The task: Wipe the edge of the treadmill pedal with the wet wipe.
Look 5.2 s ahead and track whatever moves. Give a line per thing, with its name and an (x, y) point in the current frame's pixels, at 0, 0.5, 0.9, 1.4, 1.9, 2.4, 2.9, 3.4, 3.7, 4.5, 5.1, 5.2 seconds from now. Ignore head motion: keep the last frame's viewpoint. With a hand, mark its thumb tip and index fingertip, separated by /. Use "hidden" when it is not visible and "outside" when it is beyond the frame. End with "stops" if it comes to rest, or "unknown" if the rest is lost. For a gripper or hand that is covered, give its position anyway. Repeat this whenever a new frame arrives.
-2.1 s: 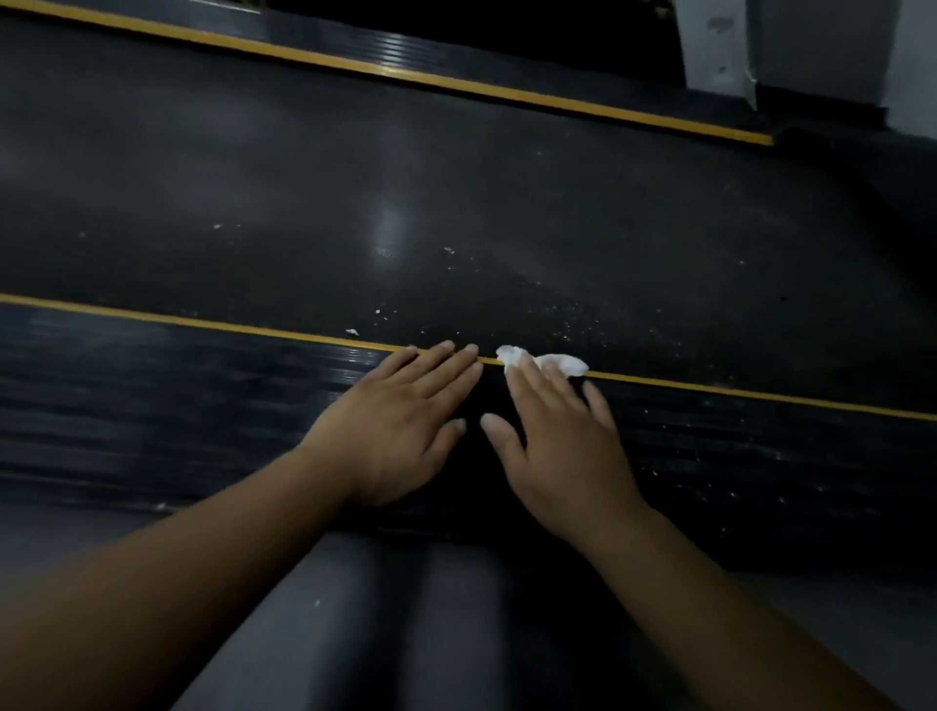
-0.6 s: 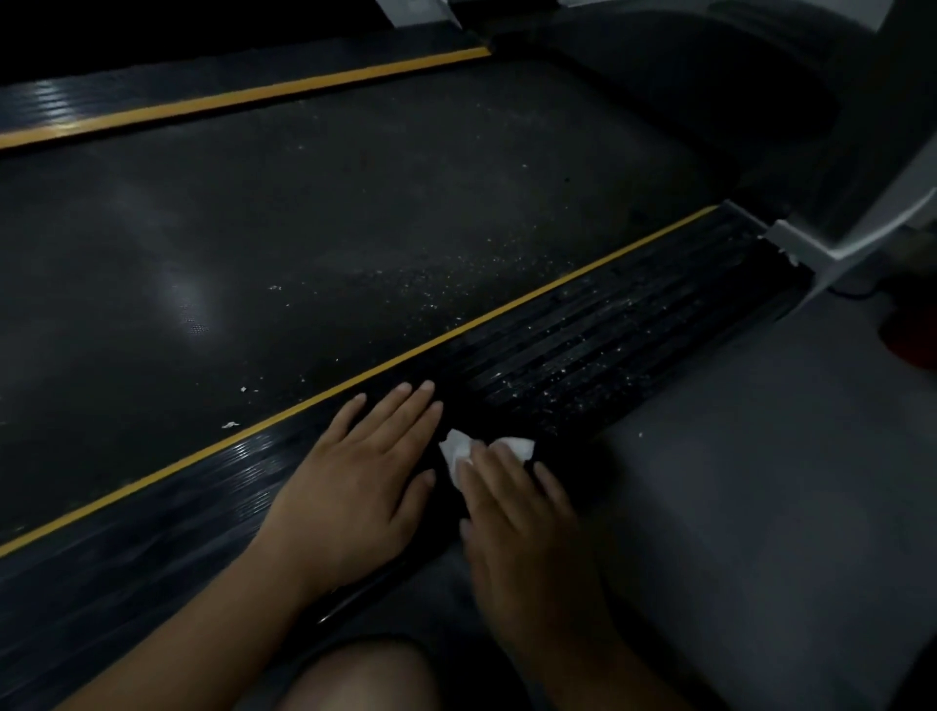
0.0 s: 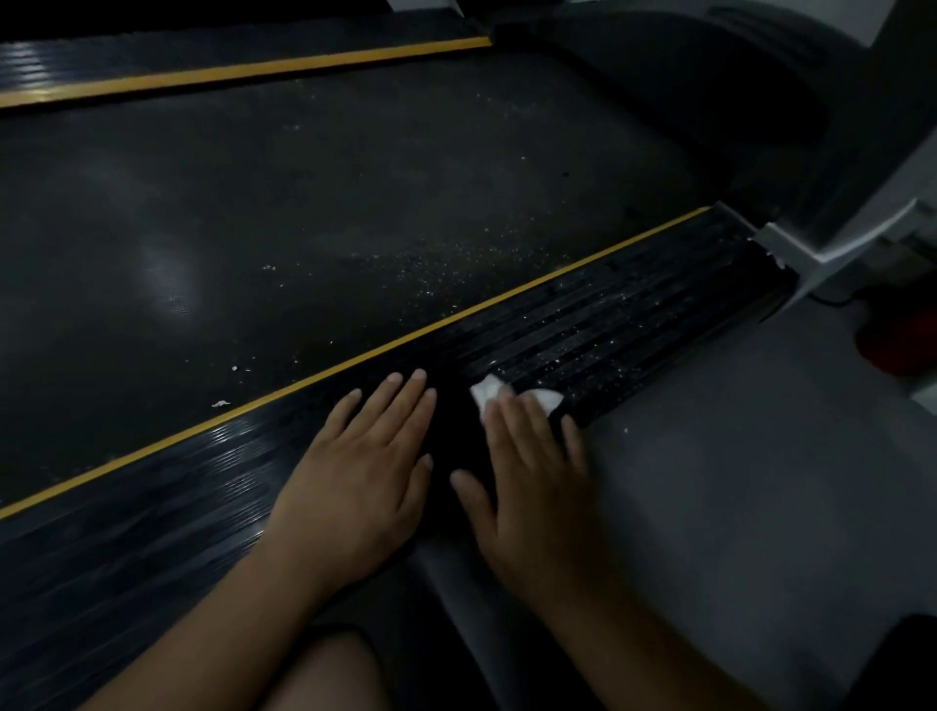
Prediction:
white wet wipe: (509, 396) (523, 391) (535, 364) (490, 386) (502, 360) (510, 355) (466, 367) (509, 337) (494, 352) (490, 336) (462, 322) (488, 307)
left hand: (428, 458)/(426, 394) (427, 455)/(424, 394) (427, 454)/(426, 391) (428, 453)/(428, 387) (430, 455)/(431, 386) (438, 450)/(428, 377) (441, 447)/(426, 388) (443, 446)/(428, 384) (449, 434)/(414, 362) (452, 423)/(416, 349) (447, 407)/(411, 342) (447, 404)/(408, 340)
right hand: (464, 458)/(496, 401) (487, 454)/(509, 398) (482, 411)/(512, 358) (449, 456)/(472, 389) (466, 420)/(481, 353) (494, 413)/(495, 362) (458, 443)/(452, 380) (503, 401)/(493, 344) (494, 425)/(486, 366) (464, 384)/(473, 359) (443, 375)/(432, 321) (464, 345)/(456, 302)

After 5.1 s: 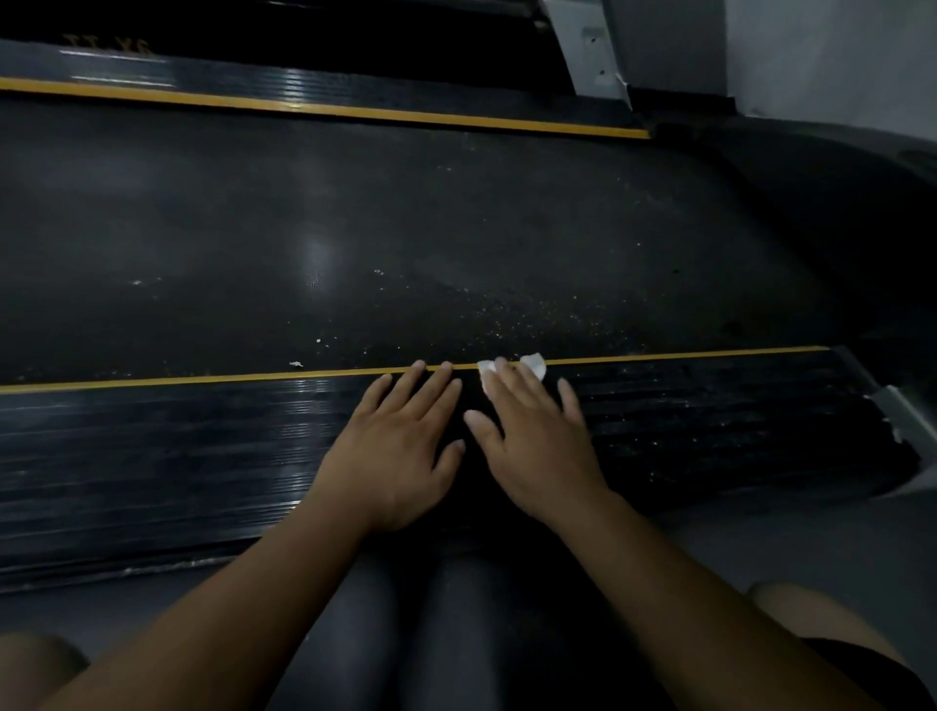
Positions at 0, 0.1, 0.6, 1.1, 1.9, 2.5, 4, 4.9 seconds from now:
white wet wipe: (511, 369) (540, 365) (506, 366) (525, 362) (512, 381) (499, 391) (517, 402) (488, 406)
left hand: (464, 437)/(460, 371) (464, 435)/(459, 368) (464, 438)/(459, 370) (466, 439)/(460, 371) (463, 439)/(450, 365) (463, 438)/(453, 366) (465, 443)/(451, 370) (470, 477)/(453, 376)
right hand: (476, 409)/(487, 360) (505, 391)/(515, 352) (474, 399)/(479, 358) (490, 387)/(493, 353) (490, 414)/(488, 367) (476, 428)/(475, 379) (473, 446)/(487, 395) (470, 458)/(449, 407)

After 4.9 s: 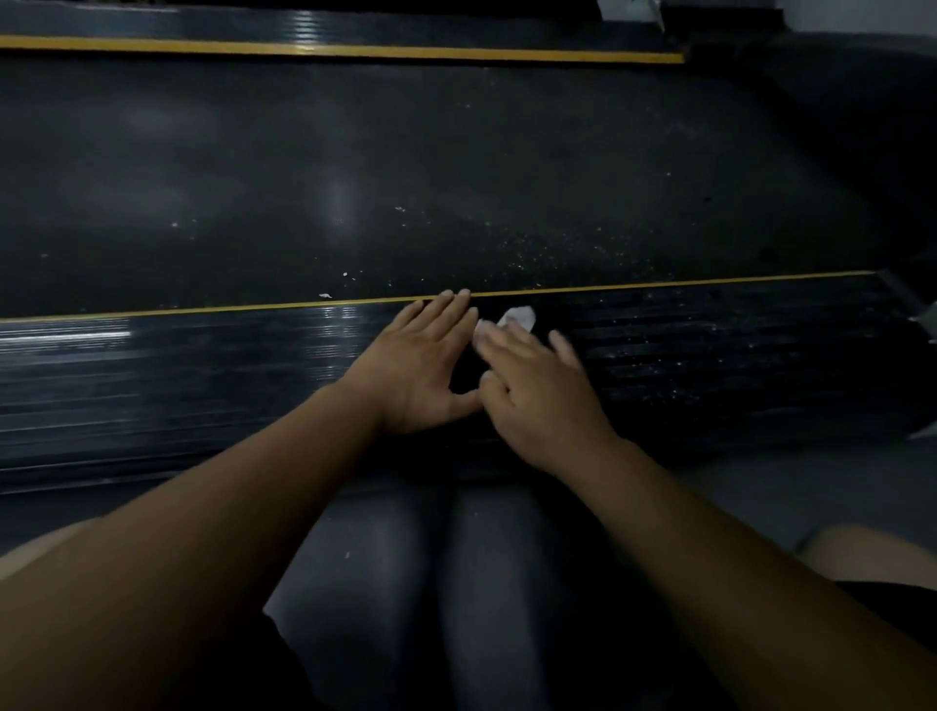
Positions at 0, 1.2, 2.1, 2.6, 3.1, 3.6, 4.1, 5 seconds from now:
white wet wipe: (509, 323) (589, 365) (596, 345) (565, 331) (586, 335) (571, 312) (566, 323) (564, 294)
left hand: (493, 386)/(475, 301) (504, 377)/(488, 300) (514, 371)/(498, 299) (518, 367)/(502, 299) stops
right hand: (492, 369)/(472, 328) (612, 412)/(579, 364) (569, 390)/(584, 352) (523, 383)/(540, 329) (560, 381)/(565, 334) (529, 352)/(549, 308) (547, 366)/(546, 322) (528, 330)/(541, 289)

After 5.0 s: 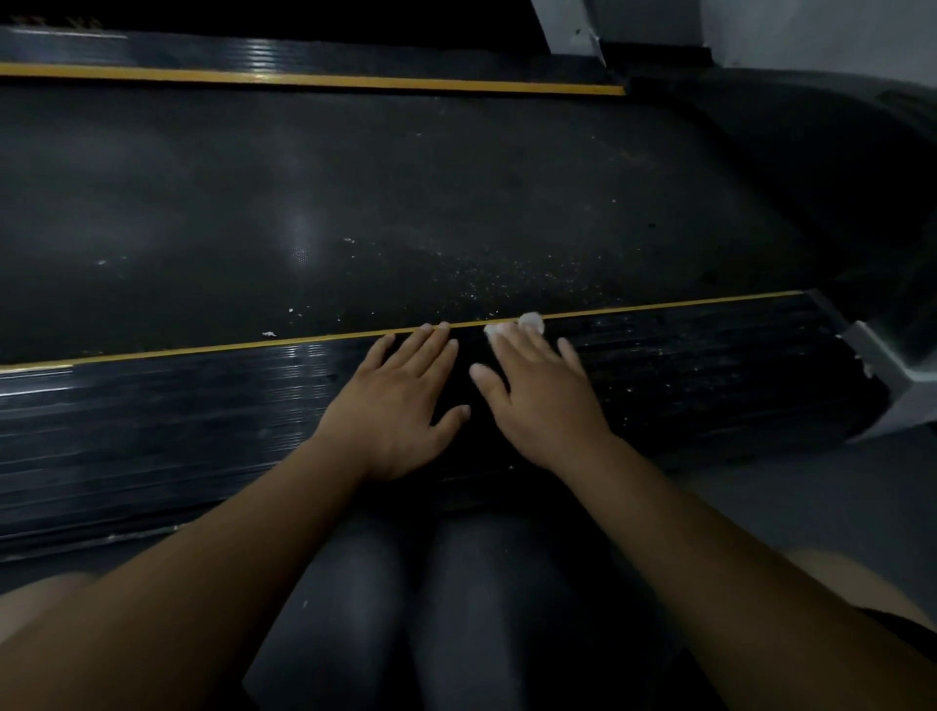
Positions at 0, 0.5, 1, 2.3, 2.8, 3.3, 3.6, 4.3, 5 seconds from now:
white wet wipe: (514, 327) (507, 362) (520, 420) (545, 380) (551, 394) (572, 413) (586, 422) (578, 382) (572, 358)
left hand: (467, 402)/(454, 331) (466, 399)/(455, 330) (466, 401)/(454, 330) (490, 416)/(482, 344) stops
right hand: (479, 365)/(492, 321) (517, 390)/(485, 365) (497, 490)/(507, 429) (535, 388)/(540, 390) (526, 437)/(541, 395) (558, 442)/(573, 387) (582, 483)/(577, 418) (553, 423)/(563, 372) (543, 385)/(552, 349)

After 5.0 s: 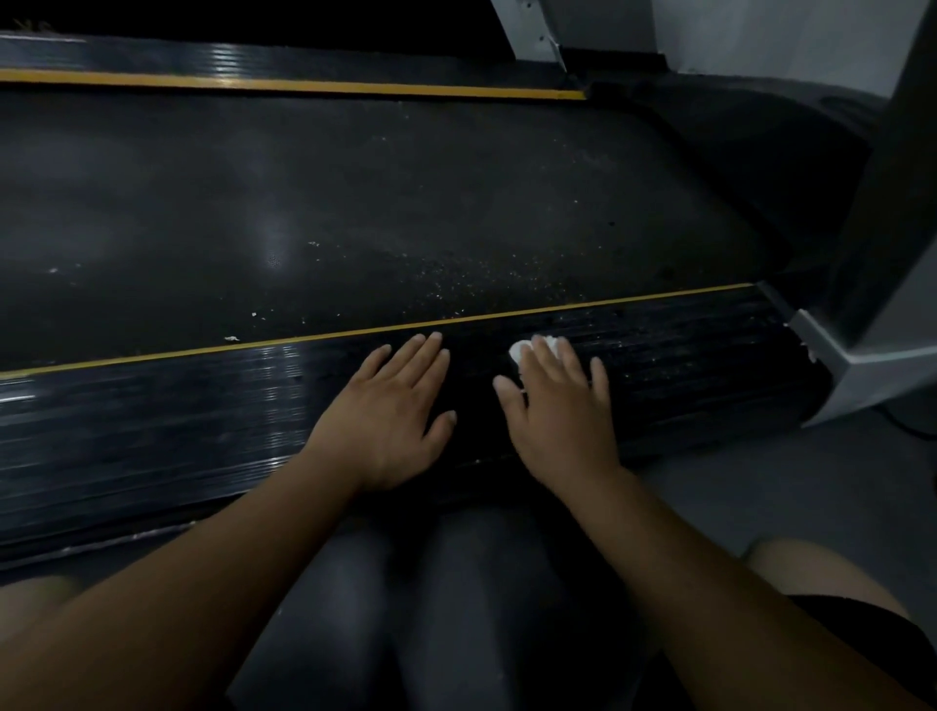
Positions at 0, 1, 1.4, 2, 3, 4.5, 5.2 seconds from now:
white wet wipe: (533, 352) (496, 374) (525, 349) (515, 332) (486, 323) (427, 336) (466, 326)
left hand: (454, 408)/(447, 340) (454, 407)/(448, 338) (453, 406)/(446, 337) (453, 407)/(446, 339) (425, 400)/(410, 326) (411, 391)/(400, 321) (411, 393)/(399, 320)
right hand: (504, 379)/(515, 344) (481, 426)/(490, 372) (500, 375)/(515, 361) (497, 357)/(509, 326) (452, 343)/(465, 316) (426, 356)/(425, 338) (466, 346)/(465, 315)

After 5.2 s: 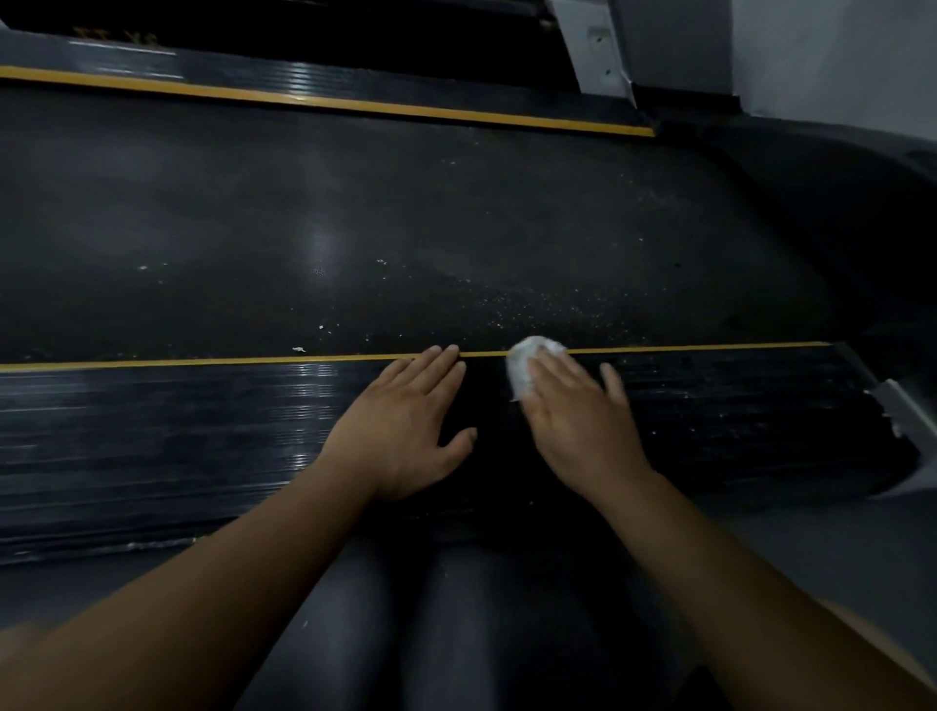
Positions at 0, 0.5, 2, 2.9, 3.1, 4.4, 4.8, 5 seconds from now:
white wet wipe: (531, 362) (491, 366) (560, 418) (628, 436) (588, 433) (610, 378) (600, 371) (603, 394)
left hand: (476, 428)/(464, 349) (476, 429)/(466, 353) (484, 447)/(518, 404) (498, 466)/(533, 408) (501, 464)/(531, 392) (541, 437)/(533, 373) (560, 431)/(544, 370) (561, 429)/(545, 369)
right hand: (531, 384)/(529, 350) (486, 391)/(490, 350) (505, 459)/(536, 422) (580, 479)/(611, 439) (537, 494)/(567, 441) (570, 432)/(579, 375) (572, 419)/(569, 369) (610, 425)/(587, 393)

